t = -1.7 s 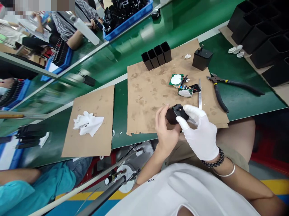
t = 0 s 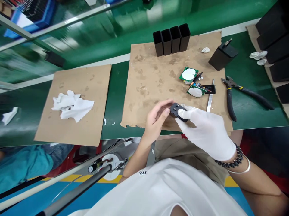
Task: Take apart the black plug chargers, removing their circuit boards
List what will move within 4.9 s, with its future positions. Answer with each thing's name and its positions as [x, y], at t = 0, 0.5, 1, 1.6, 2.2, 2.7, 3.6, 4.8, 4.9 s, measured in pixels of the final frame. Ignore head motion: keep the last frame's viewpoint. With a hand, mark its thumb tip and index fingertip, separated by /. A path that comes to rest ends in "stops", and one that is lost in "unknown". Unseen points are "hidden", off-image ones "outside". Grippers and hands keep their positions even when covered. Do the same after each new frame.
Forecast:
black charger casing: [178, 112] [178, 110] [181, 107] [185, 103] [195, 86] [211, 12] [173, 13] stops
black charger casing: [158, 43] [158, 43] [158, 43] [158, 43] [158, 43] [158, 43] [158, 43] [157, 46] [155, 49]
green circuit board with plug cap: [197, 91] [197, 91] [197, 91] [197, 91] [197, 91] [197, 91] [229, 70] [223, 102] [223, 101]
left hand: [168, 107]/[173, 102] [170, 105]/[177, 102] [146, 109]/[147, 99] [163, 104]/[166, 98] [167, 106]/[170, 101] [186, 118]/[188, 109] [198, 135]/[196, 106] [162, 59]/[159, 39] [162, 61]/[157, 44]
right hand: [181, 116]/[177, 114] [178, 115]/[172, 108] unknown

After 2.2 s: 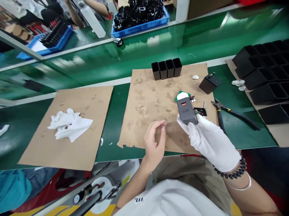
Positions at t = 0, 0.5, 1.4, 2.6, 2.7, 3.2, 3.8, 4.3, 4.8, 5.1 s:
black charger casing: [186, 111] [194, 56] [166, 54] stops
black charger casing: [156, 71] [156, 71] [156, 71] [154, 74] [152, 77] [162, 115] [192, 124] [185, 116] [185, 117] [187, 118]
green circuit board with plug cap: [200, 112] [200, 112] [215, 98] [216, 128] [216, 127] [216, 124] [242, 133] [211, 138] [210, 122] [216, 126]
left hand: [163, 128]/[166, 123] [182, 139]/[183, 130] [194, 156]/[190, 127] [158, 84]/[156, 69] [158, 86]/[154, 73] [167, 128]/[164, 108] [197, 141]/[195, 116] [194, 134]/[185, 108] [193, 133]/[186, 109] [192, 134]/[188, 109]
right hand: [196, 111]/[181, 114] [198, 52]/[194, 56] [214, 99]/[212, 93] [220, 131]/[206, 121] [225, 133]/[209, 115] [206, 126]/[198, 111] [238, 114]/[210, 114] [208, 137]/[202, 114] [207, 128]/[214, 111] [206, 129]/[221, 114]

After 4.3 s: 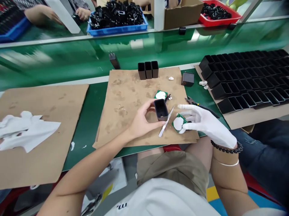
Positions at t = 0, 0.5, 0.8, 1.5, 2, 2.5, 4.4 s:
black charger casing: [161, 110] [162, 110] [163, 112] [162, 116] [155, 115] [152, 115] [152, 114]
green circuit board with plug cap: [180, 124] [183, 114] [184, 114] [179, 121] [161, 123] [156, 121] [156, 122]
left hand: [169, 123]/[161, 102] [168, 123]/[163, 103] [168, 125]/[164, 104] [171, 128]/[159, 109] [159, 119]/[160, 103] [155, 122]/[160, 103] [154, 117]/[160, 104]
right hand: [179, 125]/[176, 108] [183, 120]/[187, 106] [180, 120]/[190, 106] [182, 135]/[196, 107] [149, 135]/[177, 114] [147, 131]/[169, 111] [145, 134]/[167, 111]

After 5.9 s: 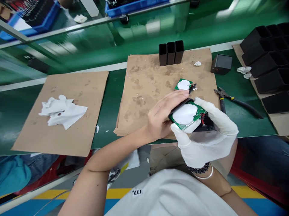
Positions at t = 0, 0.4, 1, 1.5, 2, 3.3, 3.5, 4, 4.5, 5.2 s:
black charger casing: [179, 108] [181, 104] [193, 111] [195, 115] [190, 113] [212, 116] [209, 115] [211, 116] [214, 116] [255, 100]
green circuit board with plug cap: hidden [186, 105] [196, 112] hidden hidden hidden hidden hidden hidden hidden
metal tweezers: hidden hidden hidden [190, 101] [190, 101] [190, 101] [190, 101] [190, 101] [183, 110] [185, 106]
left hand: [182, 120]/[192, 96] [188, 115]/[194, 90] [196, 126]/[197, 101] [190, 121]/[194, 107] [190, 120]/[189, 108] [199, 127]/[204, 114] [198, 126]/[203, 114] [196, 124]/[205, 113] [186, 110]/[192, 107] [184, 110]/[192, 110]

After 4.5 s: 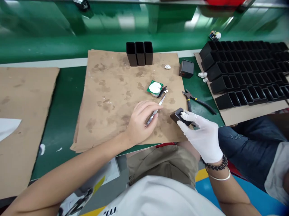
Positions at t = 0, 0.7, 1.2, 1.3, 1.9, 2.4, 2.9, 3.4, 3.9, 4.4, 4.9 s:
black charger casing: [180, 117] [203, 103] [198, 113] [199, 113] outside outside stops
black charger casing: [131, 54] [131, 54] [131, 54] [131, 54] [131, 54] [131, 54] [131, 54] [131, 54] [146, 87] [165, 119] [157, 116]
green circuit board with plug cap: [215, 36] [215, 36] [215, 36] [215, 36] [215, 36] [215, 36] [164, 3] [187, 123] [203, 112] [194, 119] [184, 117]
metal tweezers: [155, 112] [157, 108] [158, 107] [159, 106] [160, 102] [163, 100] stops
left hand: [156, 112]/[163, 109] [156, 112]/[162, 112] [156, 114]/[163, 113] [156, 114]/[163, 113] [157, 116]/[165, 117] [130, 89]/[138, 87] [135, 87]/[137, 79] [138, 68]/[120, 35] [156, 103]/[145, 82] [168, 135]/[164, 111] [167, 123]/[153, 112]
right hand: [182, 120]/[181, 114] [205, 103]/[190, 101] [204, 116]/[181, 117] [205, 116]/[182, 117] [174, 22]/[179, 19] unknown

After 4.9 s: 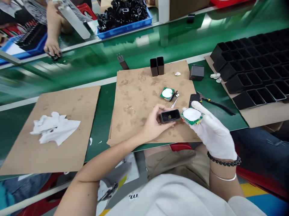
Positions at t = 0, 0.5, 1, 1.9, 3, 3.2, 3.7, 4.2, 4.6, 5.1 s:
black charger casing: [169, 117] [165, 115] [164, 117] [164, 118] [164, 116] [164, 115] [165, 116] [165, 116] stops
green circuit board with plug cap: [192, 116] [179, 121] [172, 122] [172, 121] [172, 119] [172, 117] [172, 119] [178, 120] [172, 121] [171, 120]
left hand: [178, 122]/[166, 114] [171, 120]/[156, 117] [174, 124]/[156, 120] [175, 126]/[157, 121] [172, 121]/[158, 120] [171, 119]/[158, 119] [174, 122]/[159, 119] [170, 118]/[157, 117] [168, 117]/[156, 119] [172, 121]/[157, 119]
right hand: [203, 114]/[195, 103] [170, 130]/[185, 118] [165, 131]/[175, 118] [167, 130]/[174, 119] [165, 128]/[171, 114] [166, 126]/[169, 115] [166, 129]/[174, 116] [166, 134]/[175, 117] [163, 133]/[171, 118] [164, 130]/[172, 116]

